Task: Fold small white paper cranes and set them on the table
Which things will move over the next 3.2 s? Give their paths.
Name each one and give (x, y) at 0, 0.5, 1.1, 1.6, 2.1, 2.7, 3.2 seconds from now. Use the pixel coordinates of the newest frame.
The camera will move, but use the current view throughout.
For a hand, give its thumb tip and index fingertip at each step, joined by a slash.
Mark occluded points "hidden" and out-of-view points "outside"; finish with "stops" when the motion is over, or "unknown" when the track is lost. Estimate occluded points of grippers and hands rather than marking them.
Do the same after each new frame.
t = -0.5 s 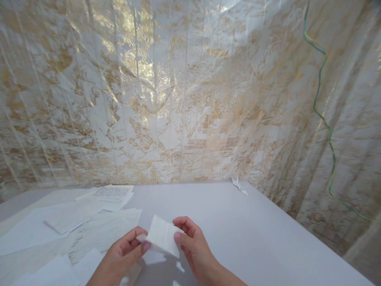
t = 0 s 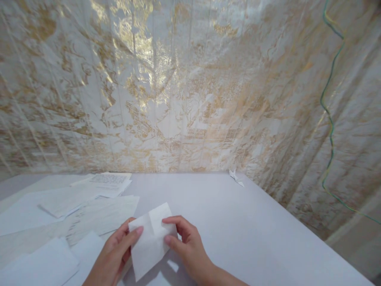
small white square of folding paper: (152, 238) (144, 251) (152, 259) (155, 252) (157, 245) (154, 249) (157, 239)
left hand: (151, 231)/(146, 225) (154, 231)/(153, 219) (155, 241)/(156, 241) (155, 240)/(152, 251) (152, 239)/(146, 247) (156, 239)/(149, 254) (155, 243)/(153, 256)
right hand: (164, 242)/(163, 226) (161, 242)/(159, 245) (158, 245)/(160, 250) (161, 244)/(161, 240) (166, 236)/(170, 241) (153, 259)/(154, 241) (162, 241)/(159, 242)

